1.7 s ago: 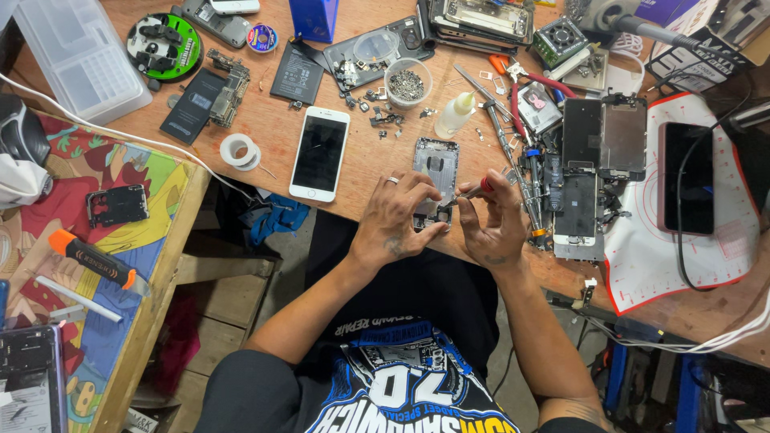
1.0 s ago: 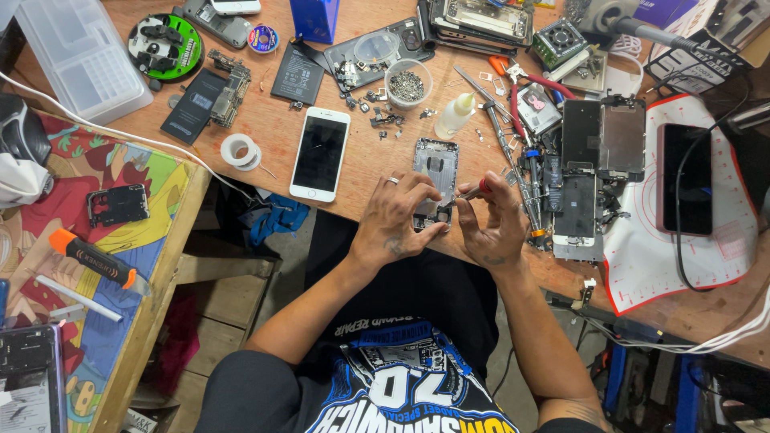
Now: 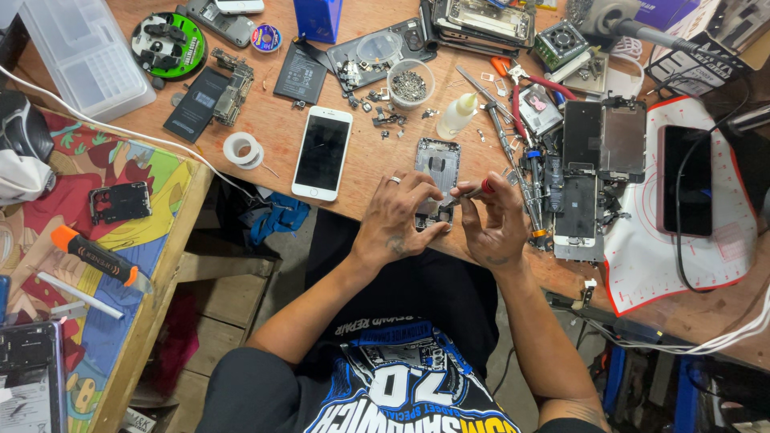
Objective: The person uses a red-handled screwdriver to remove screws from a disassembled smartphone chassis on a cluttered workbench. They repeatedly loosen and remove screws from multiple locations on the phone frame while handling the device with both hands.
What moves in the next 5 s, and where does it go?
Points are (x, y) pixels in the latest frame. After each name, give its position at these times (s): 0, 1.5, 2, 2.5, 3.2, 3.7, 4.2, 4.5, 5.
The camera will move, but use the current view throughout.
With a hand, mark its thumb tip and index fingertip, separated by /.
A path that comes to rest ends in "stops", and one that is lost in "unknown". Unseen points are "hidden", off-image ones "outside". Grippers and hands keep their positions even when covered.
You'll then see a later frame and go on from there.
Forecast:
left hand: (446, 230)/(436, 200) (448, 237)/(435, 198) (446, 231)/(436, 198) (442, 225)/(436, 201) (442, 224)/(435, 201) (443, 225)/(436, 201) (442, 224)/(436, 201) (437, 216)/(434, 206) (446, 233)/(444, 200)
right hand: (462, 203)/(488, 175) (453, 213)/(478, 186) (472, 204)/(498, 174) (466, 199)/(493, 170) (469, 200)/(495, 174) (466, 204)/(486, 178) (475, 200)/(499, 175) (474, 201)/(498, 176) (478, 196)/(502, 173)

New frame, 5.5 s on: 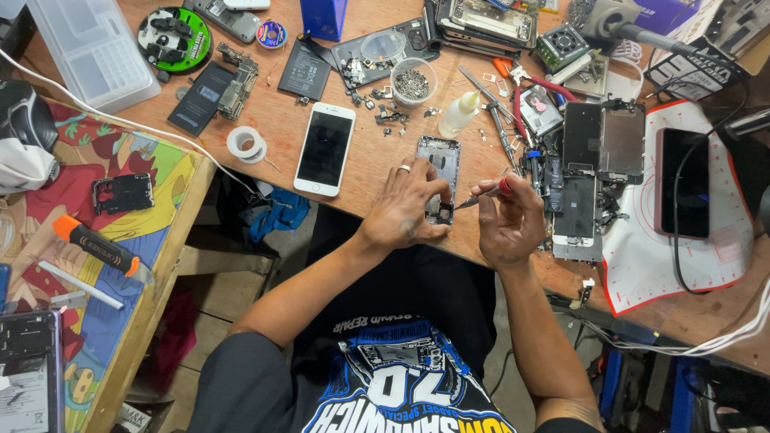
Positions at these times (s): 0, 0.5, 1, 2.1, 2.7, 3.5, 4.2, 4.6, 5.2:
red-capped precision screwdriver: (484, 195) (480, 204) (477, 214) (481, 206) (479, 208) (481, 205) stops
right hand: (483, 197)/(509, 177) (480, 205)/(503, 185) (460, 218)/(481, 203) (484, 210)/(499, 189) (473, 215)/(495, 194) (470, 212)/(502, 188) (477, 209)/(506, 185) (476, 209)/(506, 187) (487, 204)/(506, 185)

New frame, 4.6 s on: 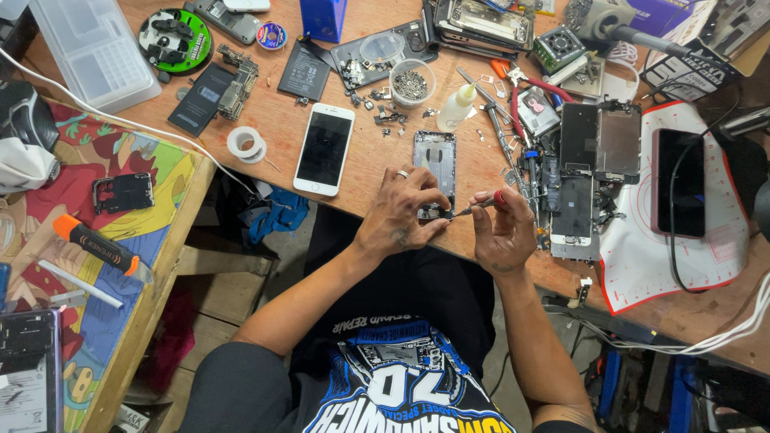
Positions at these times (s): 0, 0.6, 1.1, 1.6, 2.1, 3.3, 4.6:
red-capped precision screwdriver: (481, 204) (482, 202) (499, 197) (494, 202) (484, 203) (478, 207) (472, 195)
left hand: (447, 228)/(445, 210) (448, 228)/(446, 210) (454, 228)/(453, 217) (451, 222)/(452, 208) (443, 223)/(446, 206) (445, 223)/(445, 208) (431, 222)/(429, 199)
right hand: (474, 211)/(503, 188) (485, 205)/(503, 186) (503, 200)/(534, 178) (496, 204)/(523, 184) (484, 207)/(507, 188) (474, 211)/(495, 192) (464, 202)/(490, 182)

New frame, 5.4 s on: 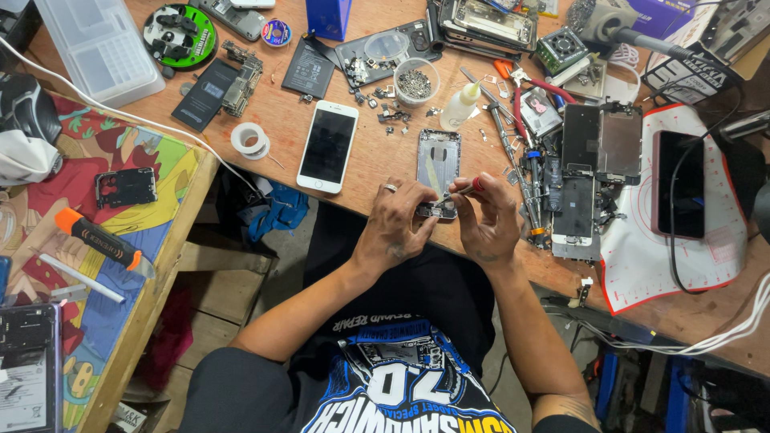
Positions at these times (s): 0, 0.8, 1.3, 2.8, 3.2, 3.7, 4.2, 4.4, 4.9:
red-capped precision screwdriver: (462, 191) (453, 198) (454, 197) (457, 192) (454, 191) (465, 187) (485, 185) (486, 183) (492, 181)
right hand: (456, 200)/(480, 177) (450, 204)/(462, 182) (451, 212)/(468, 185) (464, 195)/(469, 176) (445, 214)/(470, 182) (460, 194)/(483, 169) (482, 189)/(512, 165) (483, 187)/(513, 164) (477, 176)/(480, 157)

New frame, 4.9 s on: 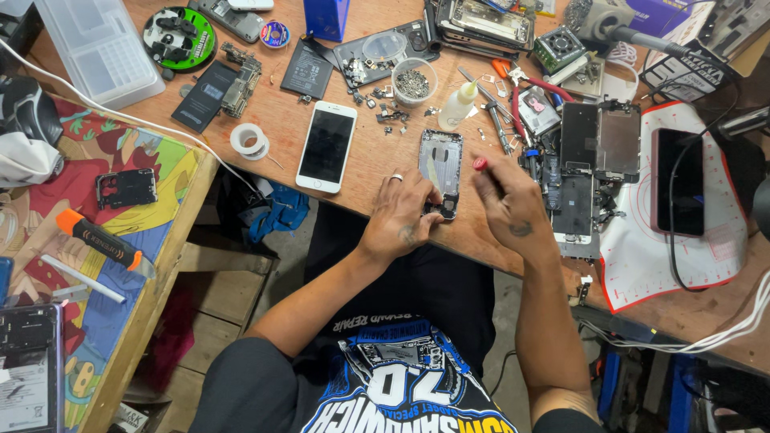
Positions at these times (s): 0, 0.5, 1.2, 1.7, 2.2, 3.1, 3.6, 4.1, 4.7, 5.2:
red-capped precision screwdriver: (491, 179) (466, 194) (465, 187) (486, 175) (486, 202) (487, 200) (491, 201) (510, 192) (477, 211) (473, 220)
left hand: (439, 217)/(433, 202) (440, 219)/(436, 200) (440, 219)/(437, 199) (440, 218)/(437, 201) (440, 218)/(438, 204) (440, 207)/(436, 202) (441, 205)/(436, 203) (435, 202)/(436, 202) stops
right hand: (476, 174)/(479, 156) (457, 201)/(460, 191) (455, 192)/(459, 190) (469, 169)/(469, 172) (469, 204)/(496, 170) (474, 198)/(502, 164) (480, 200)/(508, 168) (509, 180)/(547, 143) (440, 227)/(459, 202) (453, 219)/(463, 213)

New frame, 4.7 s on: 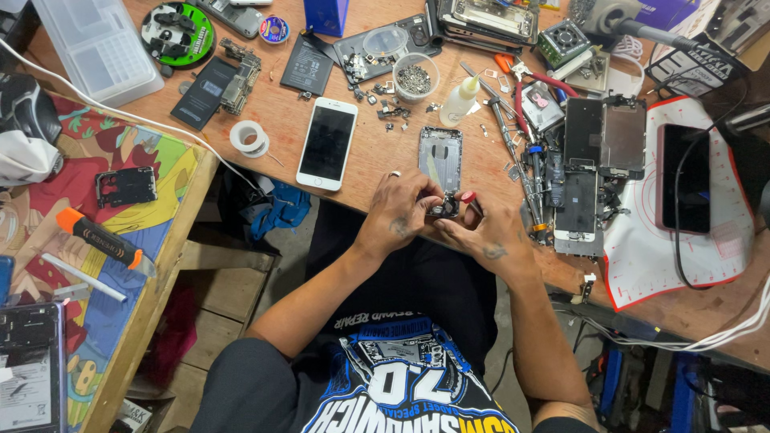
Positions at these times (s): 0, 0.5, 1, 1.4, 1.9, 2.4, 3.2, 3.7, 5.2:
red-capped precision screwdriver: (476, 208) (473, 216) (467, 221) (466, 222) (464, 218) (467, 214) (481, 209) (508, 192) (515, 181)
small black phone speaker module: (446, 207) (446, 206) (446, 206) (445, 206) (442, 208) (441, 207) (445, 203) (490, 189) (494, 188)
right hand: (440, 224)/(458, 199) (453, 216)/(462, 210) (452, 219)/(457, 212) (453, 219)/(457, 212) (449, 221)/(451, 210) (444, 224)/(456, 216) (455, 218)/(467, 201) (485, 200)/(502, 178) (508, 175)/(496, 170)

